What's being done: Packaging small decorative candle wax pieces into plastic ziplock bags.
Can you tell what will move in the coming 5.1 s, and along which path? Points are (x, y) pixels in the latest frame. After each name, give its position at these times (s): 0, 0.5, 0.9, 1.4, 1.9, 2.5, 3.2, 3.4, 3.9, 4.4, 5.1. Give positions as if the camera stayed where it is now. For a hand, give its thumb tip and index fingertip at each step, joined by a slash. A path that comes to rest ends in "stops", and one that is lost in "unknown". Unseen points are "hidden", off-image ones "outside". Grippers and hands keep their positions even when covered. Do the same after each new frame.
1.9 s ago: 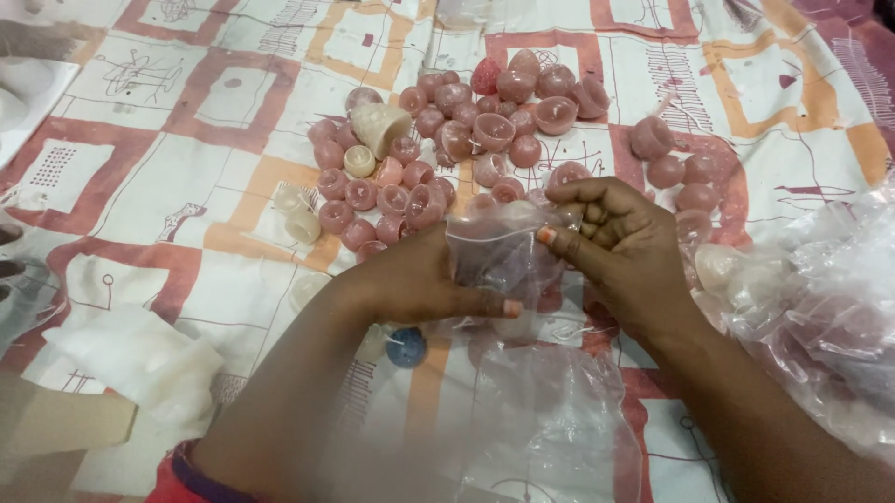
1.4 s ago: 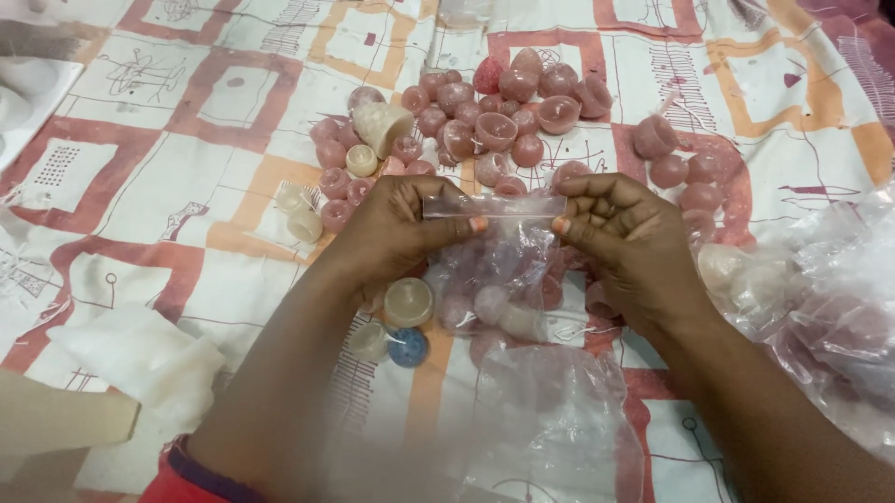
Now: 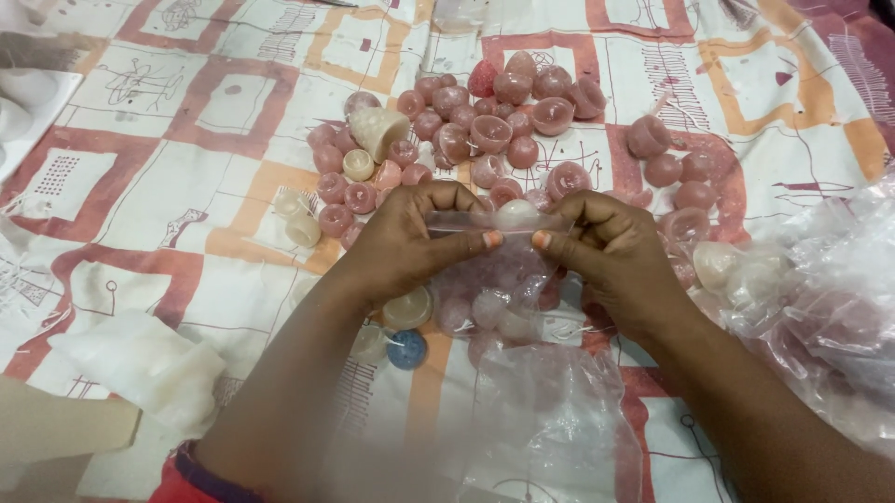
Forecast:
left hand: (494, 246)/(488, 233) (495, 246)/(490, 235) (486, 247)/(481, 235) (490, 251)/(488, 237) (487, 249)/(482, 239) (484, 249)/(479, 238) (497, 246)/(497, 233) (493, 245)/(492, 234) (490, 240)/(489, 227) (474, 239)/(462, 233) (470, 237)/(454, 228)
right hand: (542, 238)/(545, 238) (539, 245)/(537, 240) (533, 249)/(531, 241) (530, 254)/(529, 248) (529, 249)/(528, 244) (526, 255)/(533, 250) (528, 252)/(535, 246) (528, 251)/(530, 242) (536, 241)/(538, 236) (545, 237)/(559, 236) (550, 231)/(558, 229)

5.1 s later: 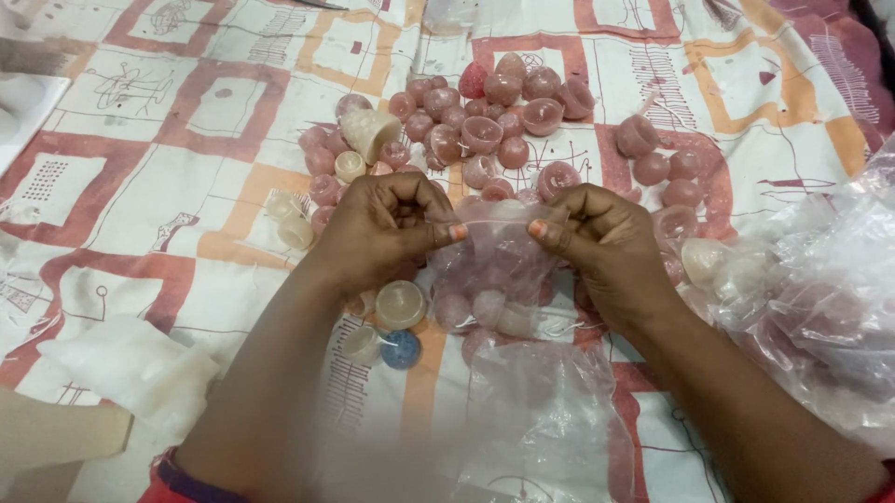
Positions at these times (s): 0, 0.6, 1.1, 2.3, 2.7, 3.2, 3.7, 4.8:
small ziplock bag filled with wax pieces: (496, 274) (496, 284) (496, 281) (497, 280) (499, 288) (512, 294) (503, 267) (494, 256)
left hand: (460, 234)/(444, 226) (474, 246)/(474, 231) (477, 232)/(473, 223) (477, 245)/(479, 231) (482, 252)/(479, 239) (498, 260)/(497, 249) (473, 238)/(472, 227) (462, 221)/(455, 214)
right hand: (538, 227)/(546, 225) (520, 242)/(518, 237) (521, 240)/(524, 235) (518, 247)/(516, 244) (515, 255)/(517, 248) (514, 259)/(516, 254) (527, 239)/(525, 236) (536, 228)/(539, 233)

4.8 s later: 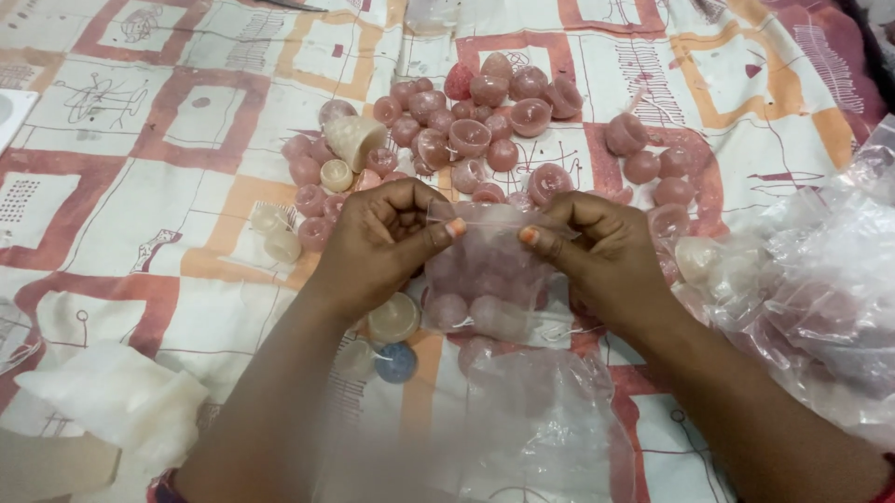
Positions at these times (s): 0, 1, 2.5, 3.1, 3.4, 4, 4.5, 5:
small ziplock bag filled with wax pieces: (492, 277) (732, 439) (732, 439) (732, 439) (732, 439) hidden hidden hidden
clear ziplock bag: (537, 426) (537, 426) (476, 311) (461, 354) (456, 367) (470, 368) (474, 367) (487, 372)
round pink wax piece: hidden (613, 299) hidden hidden (541, 216) (504, 233) (495, 239) (492, 276)
left hand: (455, 234)/(448, 226) (453, 221)/(467, 198) (442, 258)/(442, 217) (457, 269)/(459, 259) (464, 280)/(463, 264) (475, 280)/(471, 261) (470, 281)/(460, 264) (471, 287)/(467, 258)
right hand: (531, 238)/(534, 243) (796, 413)/(803, 334) (557, 348)/(570, 348) (590, 359)/(579, 346) (529, 236)/(518, 212) (511, 199)/(509, 229) (505, 204)/(507, 234) (503, 247)/(483, 259)

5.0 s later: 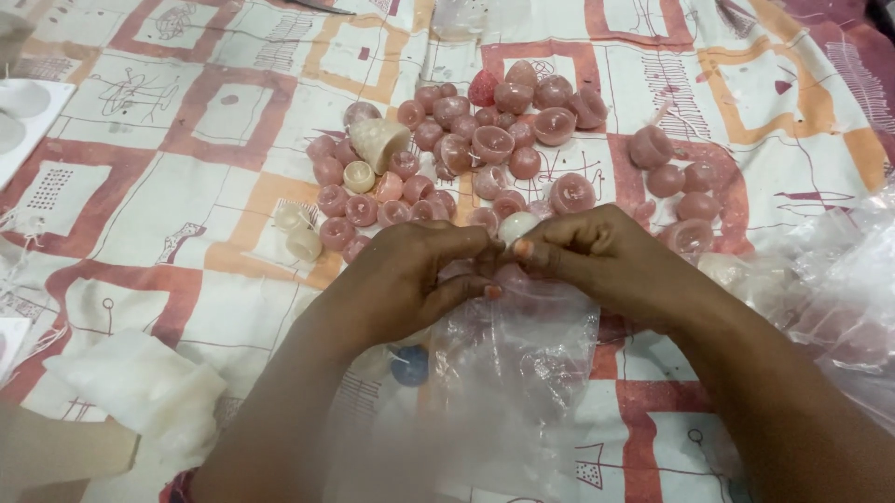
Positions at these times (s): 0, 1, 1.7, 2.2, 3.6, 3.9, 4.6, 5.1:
clear ziplock bag: (503, 377) (505, 364) (511, 366) (515, 369) (510, 372) (508, 375) (500, 337) (500, 334)
round pink wax piece: (513, 279) (476, 391) (473, 401) (472, 405) (462, 406) (460, 405) (454, 392) (461, 389)
pale pink wax cup: hidden hidden hidden (549, 234) (501, 409) (500, 410) (495, 402) (497, 395)
pink wax cup: (627, 318) (627, 318) (627, 318) (627, 318) (521, 255) (509, 279) (541, 402) (541, 394)
left hand: (493, 290)/(489, 261) (487, 288)/(491, 271) (496, 293)/(490, 280) (493, 300)/(495, 282) (484, 290)/(484, 282) (481, 294)/(477, 285) (468, 254)/(459, 247) (452, 253)/(452, 215)
right hand: (526, 251)/(504, 262) (596, 304)/(608, 299) (579, 299)/(559, 269) (563, 235)/(559, 225) (542, 269)/(518, 226) (551, 267)/(508, 271) (534, 263)/(547, 284) (557, 247)/(560, 256)

